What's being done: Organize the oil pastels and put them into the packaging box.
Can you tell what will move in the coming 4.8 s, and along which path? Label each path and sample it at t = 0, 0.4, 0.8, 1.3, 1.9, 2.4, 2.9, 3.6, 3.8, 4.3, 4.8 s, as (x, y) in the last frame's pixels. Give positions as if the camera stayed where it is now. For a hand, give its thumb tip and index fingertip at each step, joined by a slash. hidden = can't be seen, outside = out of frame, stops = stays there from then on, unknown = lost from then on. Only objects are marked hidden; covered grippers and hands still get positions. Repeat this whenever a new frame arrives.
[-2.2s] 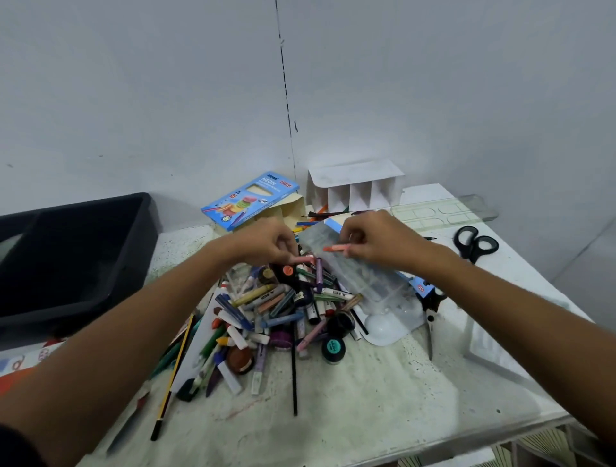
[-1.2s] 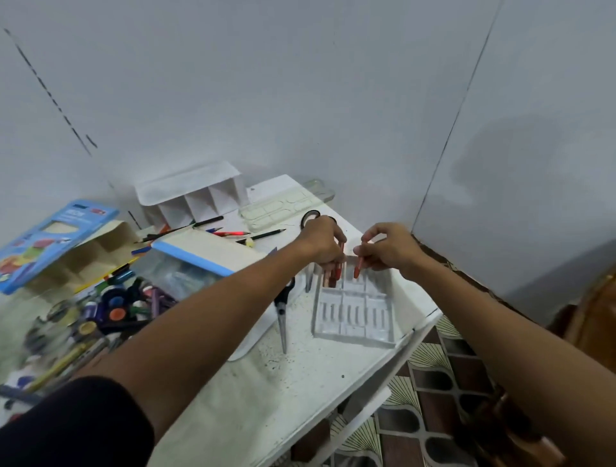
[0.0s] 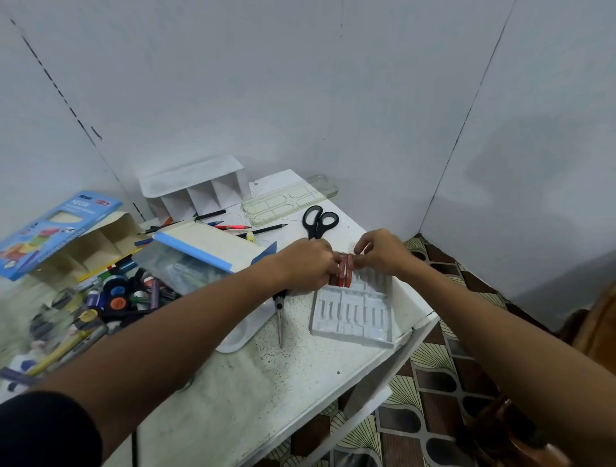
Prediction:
yellow oil pastel: (56, 353) (56, 353) (56, 353) (56, 353) (59, 342) (154, 246) (355, 255) (354, 271) stops
purple oil pastel: (155, 294) (155, 294) (155, 294) (157, 300) (157, 309) (205, 222) (377, 256) (366, 272) stops
left hand: (331, 268)/(337, 274) (326, 252)/(338, 248) (135, 234)/(148, 226) (68, 351)/(66, 339) (59, 348)/(78, 324) (159, 243)/(170, 221) (357, 255)/(358, 239) (360, 268)/(353, 250) (361, 271)/(352, 247) (354, 279)/(358, 267) (349, 274)/(355, 271)
right hand: (349, 265)/(356, 257) (345, 245)/(350, 236) (188, 211)/(176, 210) (163, 314)/(140, 293) (161, 297)/(152, 301) (220, 222)/(215, 214) (386, 252)/(388, 251) (364, 263)/(370, 251) (367, 267)/(367, 257) (362, 271)/(373, 253) (366, 272)/(369, 261)

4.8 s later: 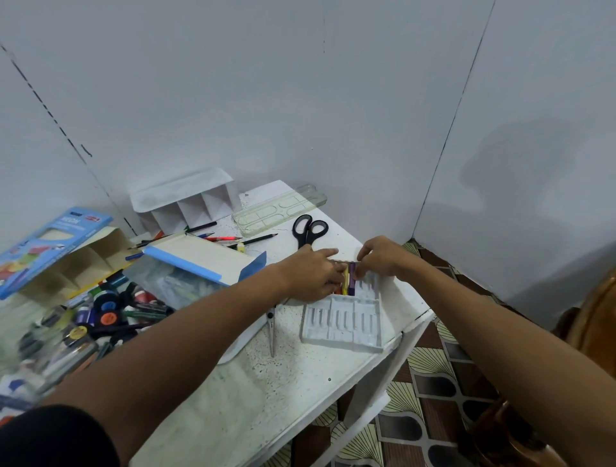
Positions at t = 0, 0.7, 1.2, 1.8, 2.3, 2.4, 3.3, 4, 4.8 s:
gray oil pastel: hidden hidden (67, 366) (79, 365) (94, 353) (86, 352) (347, 270) (359, 282) (360, 284)
dark teal oil pastel: hidden hidden (100, 361) (103, 349) (113, 328) (111, 327) (376, 261) (367, 284) (366, 285)
left hand: (338, 281)/(344, 277) (257, 224)/(265, 213) (55, 361)/(57, 349) (80, 354)/(95, 339) (80, 357)/(102, 342) (77, 355)/(96, 340) (346, 263)/(352, 250) (365, 273)/(361, 261) (355, 284)/(356, 283)
right hand: (355, 278)/(357, 267) (285, 195)/(282, 190) (108, 346)/(97, 337) (113, 348)/(107, 336) (122, 326)/(116, 314) (120, 323)/(115, 312) (378, 255)/(383, 247) (367, 274)/(366, 271) (369, 278)/(377, 263)

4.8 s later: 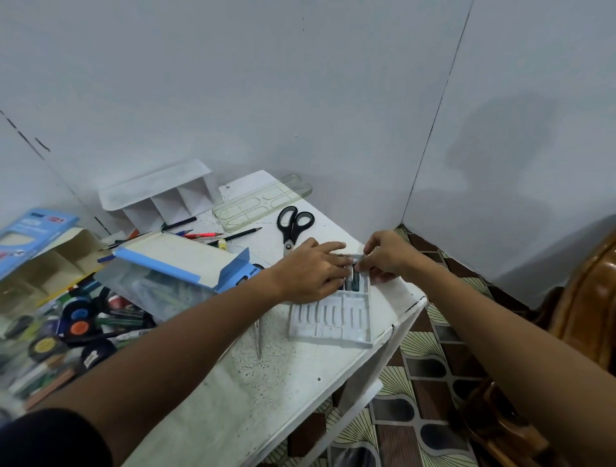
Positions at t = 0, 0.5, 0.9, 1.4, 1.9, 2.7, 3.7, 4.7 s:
peach oil pastel: (50, 387) (50, 387) (51, 386) (51, 386) (48, 376) (25, 339) (351, 257) (363, 274)
dark blue oil pastel: hidden hidden hidden outside outside outside (284, 328) (297, 310)
clear plastic insert tray: hidden hidden hidden (45, 337) (43, 341) (60, 342) stops
left hand: (343, 278)/(344, 276) (334, 274)/(347, 265) (129, 241)/(146, 228) (16, 379)/(19, 373) (4, 373)/(5, 371) outside (288, 318)/(286, 304) (308, 300)/(301, 283)
right hand: (358, 271)/(366, 255) (353, 263)/(360, 251) (205, 215)/(197, 210) (49, 374)/(45, 368) (46, 375)/(52, 373) (27, 343)/outside (351, 258)/(348, 245) (365, 269)/(359, 266)

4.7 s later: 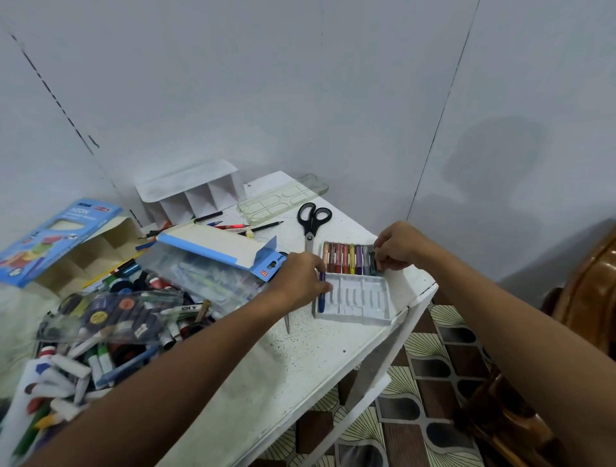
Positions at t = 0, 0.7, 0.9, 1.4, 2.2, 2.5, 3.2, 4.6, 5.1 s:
dark blue oil pastel: (321, 292) (321, 296) (320, 296) (307, 299) stops
pink oil pastel: (162, 363) (162, 363) (162, 363) (162, 363) (152, 352) (140, 318) (320, 287) (330, 300) (329, 299)
ochre oil pastel: (203, 311) (203, 311) (203, 311) (203, 311) (184, 314) (171, 281) (341, 269) (336, 301) (334, 301)
left hand: (331, 283)/(323, 269) (318, 306)/(315, 295) (320, 303)/(320, 291) (147, 307)/(149, 300) (151, 355)/(142, 354) (130, 338)/(147, 285) (321, 295)/(319, 269) (321, 306)/(328, 292) (325, 312)/(328, 298)
right hand: (381, 257)/(376, 254) (378, 267)/(388, 264) (374, 255)/(385, 241) (195, 276)/(181, 279) (194, 299)/(186, 299) (190, 272)/(179, 268) (345, 261)/(349, 250) (335, 290)/(338, 284) (336, 296)/(347, 290)

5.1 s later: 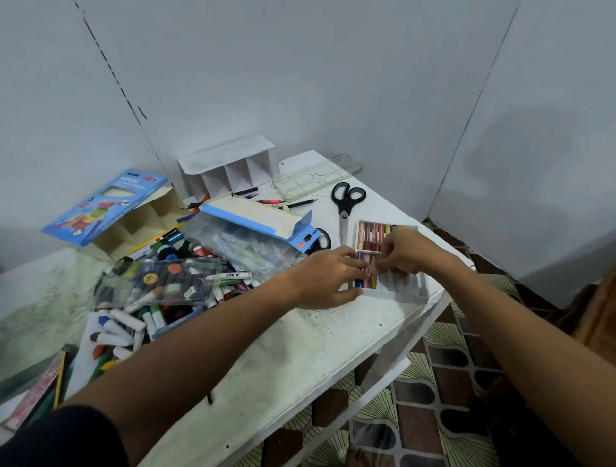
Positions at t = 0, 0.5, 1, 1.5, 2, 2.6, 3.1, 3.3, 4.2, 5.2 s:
black oil pastel: hidden hidden hidden hidden hidden hidden hidden (200, 266) (208, 260) (300, 244)
white oil pastel: (228, 277) (228, 277) (228, 277) (228, 277) (228, 277) (228, 277) (228, 277) (233, 266) (221, 229) (341, 203)
clear plastic insert tray: (159, 282) (159, 282) (159, 282) (158, 276) (155, 276) (159, 273) (83, 295) stops
left hand: (363, 286)/(364, 274) (351, 277)/(355, 268) (141, 285)/(147, 277) (104, 314)/(132, 284) (90, 333)/(97, 306) (121, 315)/(125, 279) (145, 282)/(147, 274) (198, 290)/(192, 258) (212, 261)/(213, 250) (310, 237)/(319, 221)
right hand: (372, 272)/(384, 266) (367, 238)/(373, 235) (198, 251)/(186, 254) (186, 288)/(180, 282) (168, 279)/(160, 281) (177, 272)/(149, 274) (238, 245)/(225, 251) (224, 268)/(223, 259) (232, 240)/(234, 240) (333, 203)/(338, 196)

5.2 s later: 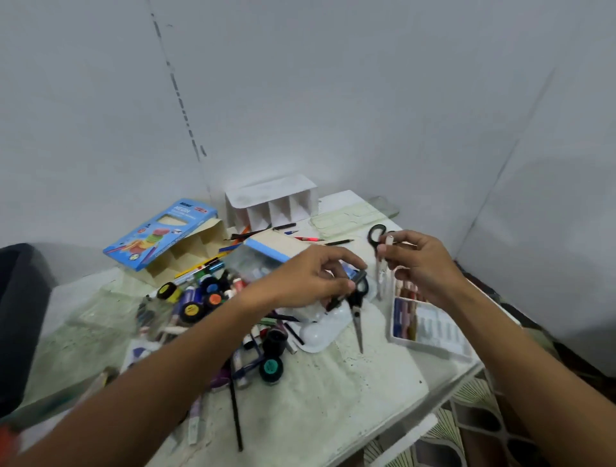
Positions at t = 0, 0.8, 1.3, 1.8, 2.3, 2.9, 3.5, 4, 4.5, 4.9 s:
black oil pastel: (345, 291) (416, 324) (422, 326) (421, 327) (418, 325) stops
white oil pastel: (386, 252) (432, 322) (432, 326) (429, 326) (427, 325) stops
dark green oil pastel: hidden (241, 304) (241, 304) (241, 304) (241, 304) (241, 304) (241, 304) (248, 301) (245, 277) (355, 293)
light green oil pastel: (259, 320) (259, 320) (259, 320) (259, 320) (259, 320) (259, 320) (259, 320) (253, 313) (274, 264) (376, 265)
left hand: (355, 285)/(365, 269) (427, 318)/(421, 301) (418, 329)/(420, 319) (415, 330)/(418, 323) (410, 332)/(416, 325) (392, 327)/(399, 314) (224, 297)/(229, 294) (244, 302)/(254, 299) (248, 276)/(254, 256) (358, 290)/(363, 269)
right hand: (376, 251)/(381, 245) (427, 306)/(435, 300) (426, 315)/(437, 313) (429, 314)/(433, 314) (427, 313)/(435, 316) (405, 264)/(411, 265) (259, 303)/(257, 302) (255, 310)/(257, 302) (282, 271)/(280, 271) (376, 256)/(374, 259)

